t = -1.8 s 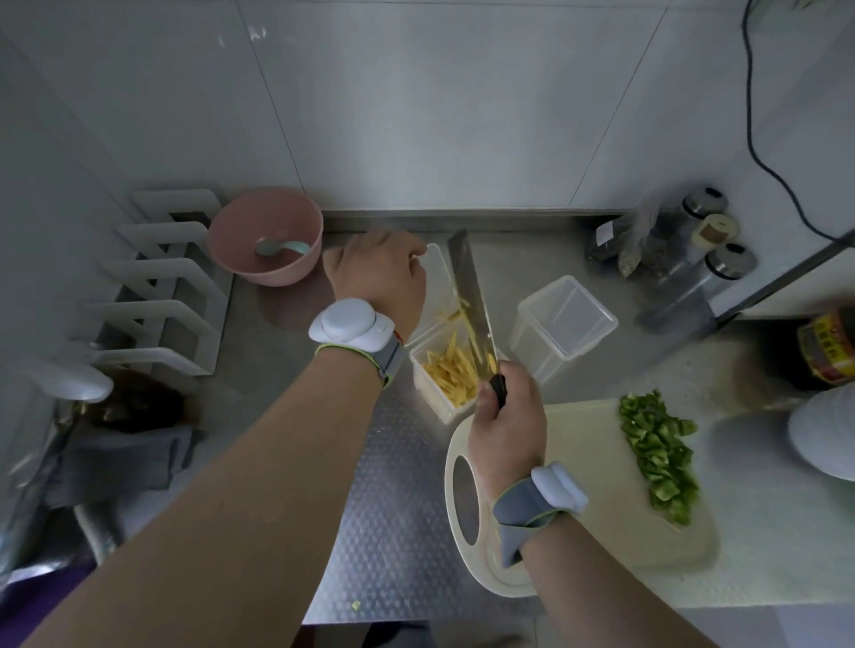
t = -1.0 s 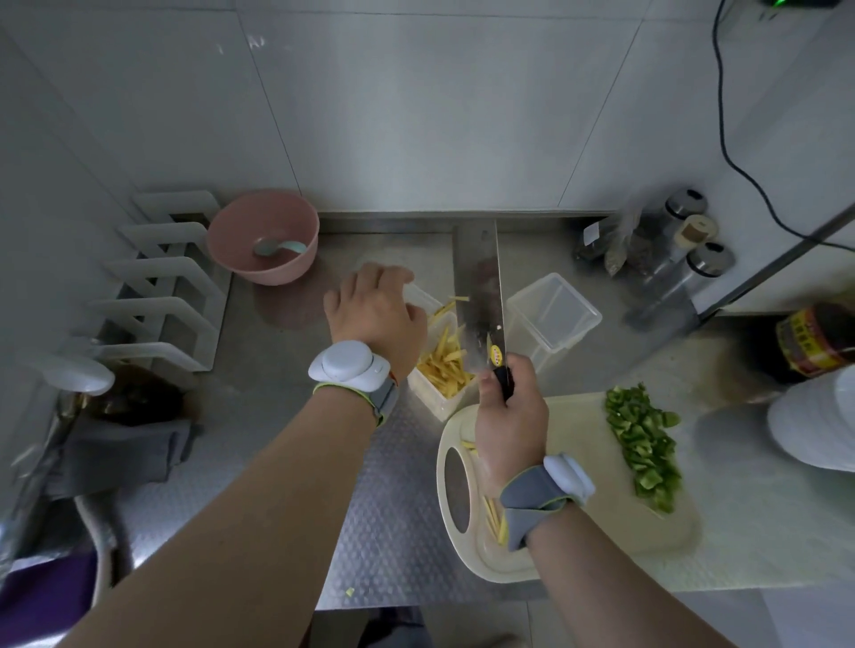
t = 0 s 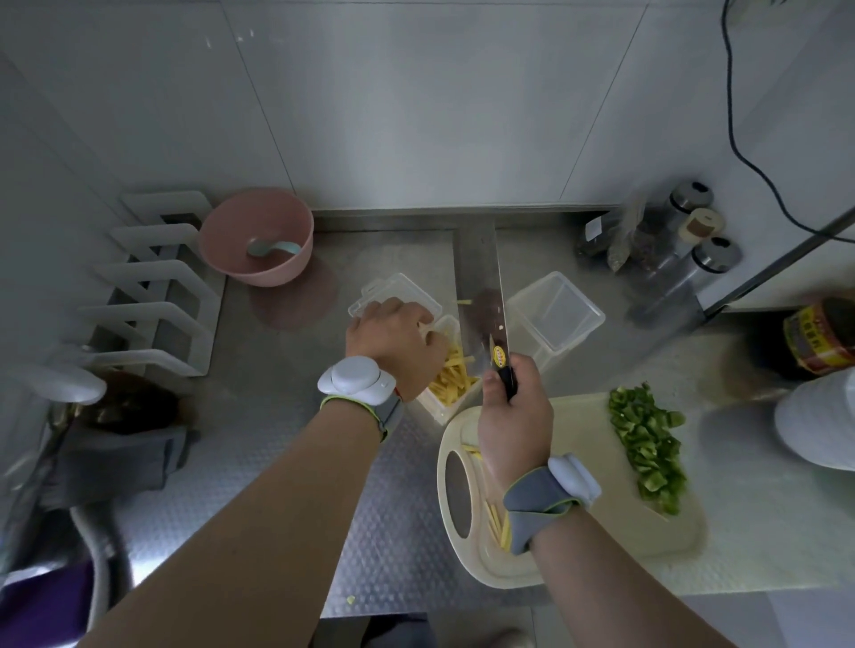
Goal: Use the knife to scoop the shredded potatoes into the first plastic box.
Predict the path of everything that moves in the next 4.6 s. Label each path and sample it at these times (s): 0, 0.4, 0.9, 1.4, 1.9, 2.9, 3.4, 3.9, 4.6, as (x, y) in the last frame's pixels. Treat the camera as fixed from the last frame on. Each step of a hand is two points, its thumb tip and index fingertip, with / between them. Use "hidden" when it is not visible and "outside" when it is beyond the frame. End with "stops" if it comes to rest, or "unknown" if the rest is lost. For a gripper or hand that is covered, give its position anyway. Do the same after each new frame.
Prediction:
cleaver with black handle: (485, 310) (481, 307) (495, 308) (620, 411) (549, 453) (564, 517) (544, 512) (596, 500) (479, 334)
shredded potato strips: (497, 524) (497, 524) (497, 524) (497, 524) (497, 524) (519, 521) (515, 513) (572, 489) (453, 335)
left hand: (433, 331)/(428, 319) (432, 332)/(429, 323) (462, 356)/(460, 340) (499, 461)/(494, 432) (503, 488)/(482, 433) (524, 560)/(503, 514) (500, 537)/(507, 502) (547, 504)/(550, 471) (439, 347)/(441, 322)
right hand: (491, 370)/(487, 364) (487, 367)/(485, 365) (501, 367)/(497, 360) (628, 473)/(627, 487) (587, 501)/(584, 484) (593, 569)/(589, 576) (569, 558)/(573, 570) (615, 551)/(629, 575) (506, 383)/(508, 388)

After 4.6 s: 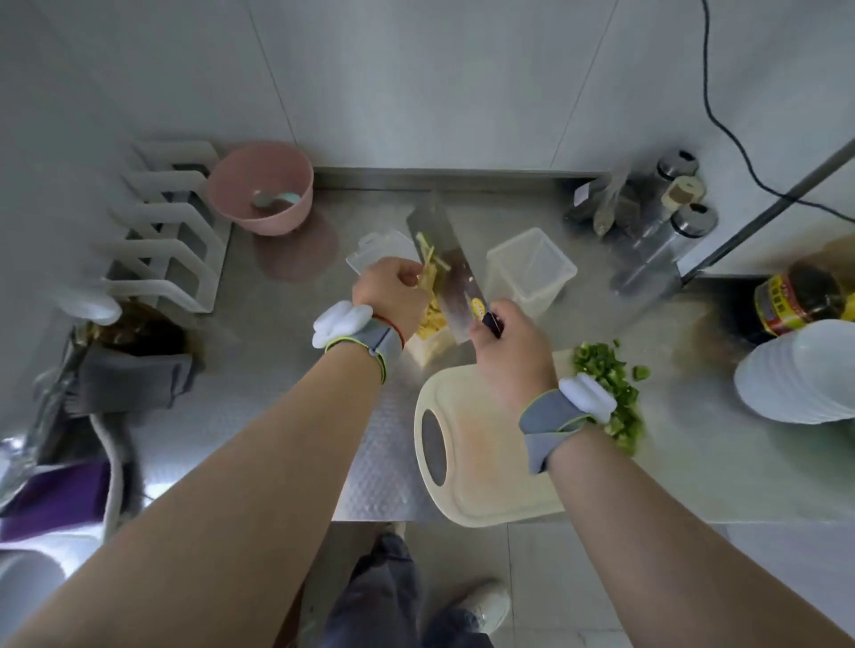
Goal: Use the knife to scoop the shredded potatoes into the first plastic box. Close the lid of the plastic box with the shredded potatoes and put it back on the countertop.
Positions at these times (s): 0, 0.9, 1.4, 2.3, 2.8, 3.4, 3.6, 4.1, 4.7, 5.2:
cleaver with black handle: (454, 274) (455, 266) (457, 239) (509, 286) (522, 341) (505, 412) (500, 405) (475, 403) stops
clear plastic box with hinged lid: (427, 327) (427, 327) (427, 327) (429, 313) (431, 317) (430, 311) (430, 311) (417, 308) stops
shredded potato strips: (429, 271) (428, 308) (428, 308) (428, 308) (428, 308) (428, 308) (428, 308) (412, 300) (402, 298) (401, 295)
left hand: (419, 287)/(423, 266) (434, 248)/(427, 256) (447, 256)/(436, 267) (392, 277)/(380, 300) (386, 273)/(388, 287) (383, 269)/(384, 270) (386, 277)/(377, 264) (373, 258)/(385, 272) (374, 252)/(384, 257) (373, 250)/(382, 257)
right hand: (477, 319)/(479, 324) (479, 317)/(479, 314) (477, 299)/(475, 303) (516, 340)/(516, 356) (533, 392)/(534, 409) (534, 444)/(538, 446) (532, 435)/(545, 430) (434, 260)/(430, 241) (407, 250)/(415, 247) (421, 257)/(410, 252)

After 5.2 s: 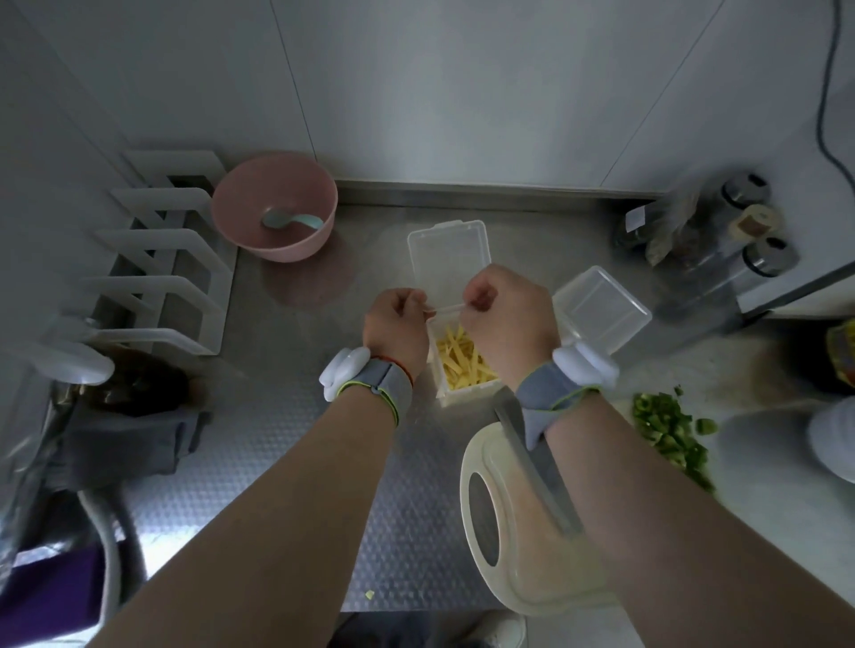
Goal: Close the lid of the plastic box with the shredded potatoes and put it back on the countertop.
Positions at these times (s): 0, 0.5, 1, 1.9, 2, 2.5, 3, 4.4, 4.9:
clear plastic box with hinged lid: (462, 357) (460, 347) (439, 346) (446, 351) (448, 351) (446, 352) (445, 345) (391, 208) (392, 216)
shredded potato strips: (461, 358) (461, 347) (438, 345) (444, 350) (446, 352) (446, 351) (446, 350) (391, 208) (394, 226)
left hand: (414, 291)/(424, 298) (421, 316)/(424, 276) (418, 345)/(421, 325) (395, 328)/(417, 335) (427, 330)/(429, 336) (430, 341)/(411, 359) (431, 341)/(411, 357) (361, 210)/(361, 191) (544, 339)/(526, 325)
right hand: (478, 306)/(464, 300) (503, 355)/(498, 367) (476, 359)/(468, 368) (462, 328)/(468, 325) (453, 345)/(453, 347) (442, 372)/(457, 356) (446, 390)/(453, 340) (414, 207)/(423, 175) (616, 305)/(624, 277)

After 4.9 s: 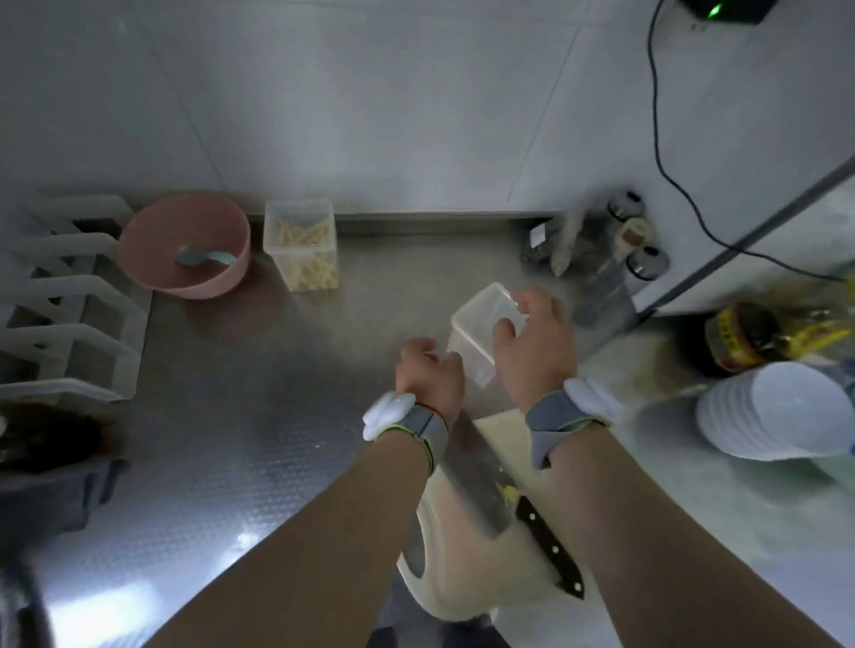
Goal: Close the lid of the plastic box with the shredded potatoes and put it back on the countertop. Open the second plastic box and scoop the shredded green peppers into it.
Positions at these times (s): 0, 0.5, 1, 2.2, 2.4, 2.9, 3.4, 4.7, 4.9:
cleaver with black handle: (489, 484) (489, 484) (489, 484) (489, 484) (489, 484) (487, 483) (595, 475) (615, 383) (602, 403)
clear plastic box with hinged lid: (486, 334) (498, 326) (496, 325) (500, 339) stops
left hand: (449, 353)/(434, 341) (520, 360)/(460, 308) (496, 362)/(452, 301) (428, 320)/(446, 320) (445, 333)/(443, 327) (487, 456)/(477, 440) (535, 490)/(521, 462) (598, 416)/(590, 418) (554, 436)/(549, 441)
right hand: (502, 318)/(509, 292) (513, 345)/(512, 342) (507, 336)/(527, 329) (521, 334)/(536, 321) (530, 342)/(548, 325) (523, 515)/(529, 493) (626, 535)/(640, 543) (646, 418)/(643, 415) (635, 435)/(632, 429)

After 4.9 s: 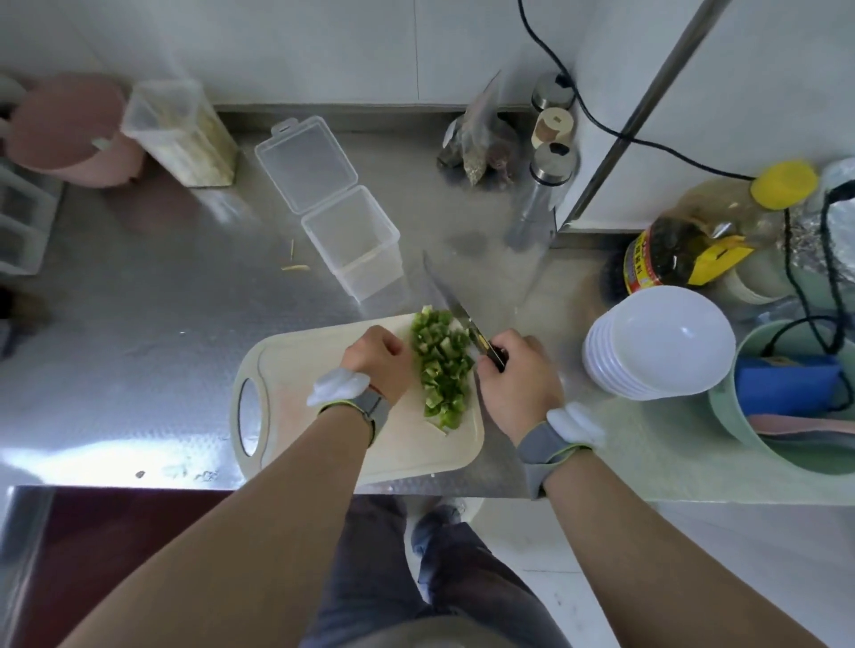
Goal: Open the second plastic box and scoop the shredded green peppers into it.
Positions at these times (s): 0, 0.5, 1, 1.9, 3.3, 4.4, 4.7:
cleaver with black handle: (466, 321) (479, 318) (492, 299) (444, 348) (442, 388) (443, 394) (455, 389)
chopped green peppers: (442, 366) (447, 373) (448, 378) (430, 388) (398, 401) (407, 399) (421, 401)
left hand: (404, 347)/(401, 352) (443, 315)/(426, 306) (447, 310)/(438, 308) (396, 353)/(408, 336) (403, 409)/(402, 334) (404, 413)/(416, 343) (416, 408)/(436, 339)
right hand: (483, 354)/(486, 349) (494, 349)/(498, 348) (503, 340)/(505, 337) (460, 383)/(466, 376) (448, 433)/(453, 425) (443, 431)/(432, 433) (459, 433)/(447, 434)

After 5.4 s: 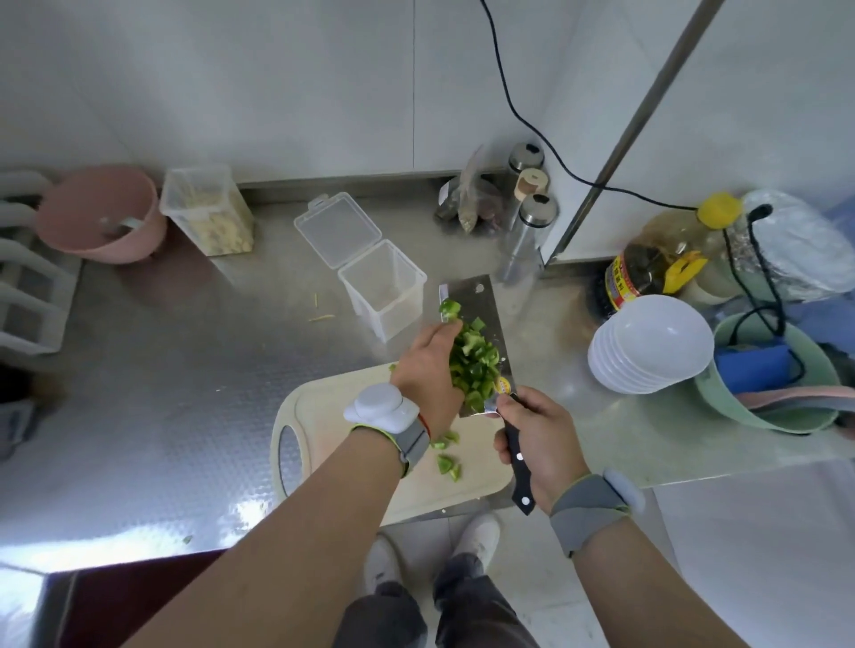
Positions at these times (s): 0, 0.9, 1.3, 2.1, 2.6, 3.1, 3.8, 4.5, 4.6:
cleaver with black handle: (485, 354) (439, 315) (427, 282) (414, 246) (466, 309) (495, 352) (470, 353) (482, 364) (485, 361)
chopped green peppers: (473, 361) (399, 290) (384, 262) (351, 294) stops
left hand: (449, 386)/(455, 316) (426, 322)/(406, 270) (403, 305)/(397, 270) (365, 267)/(358, 281) (357, 289)/(365, 306) (318, 322)/(327, 334) (392, 358)/(390, 356) (420, 374)/(411, 352) (431, 369)/(417, 349)
right hand: (500, 398)/(491, 401) (446, 314)/(449, 326) (430, 275)/(433, 287) (434, 228)/(440, 232) (500, 316)/(475, 293) (516, 388)/(503, 365) (500, 390)/(493, 361) (511, 404)/(500, 376) (512, 398)/(503, 371)

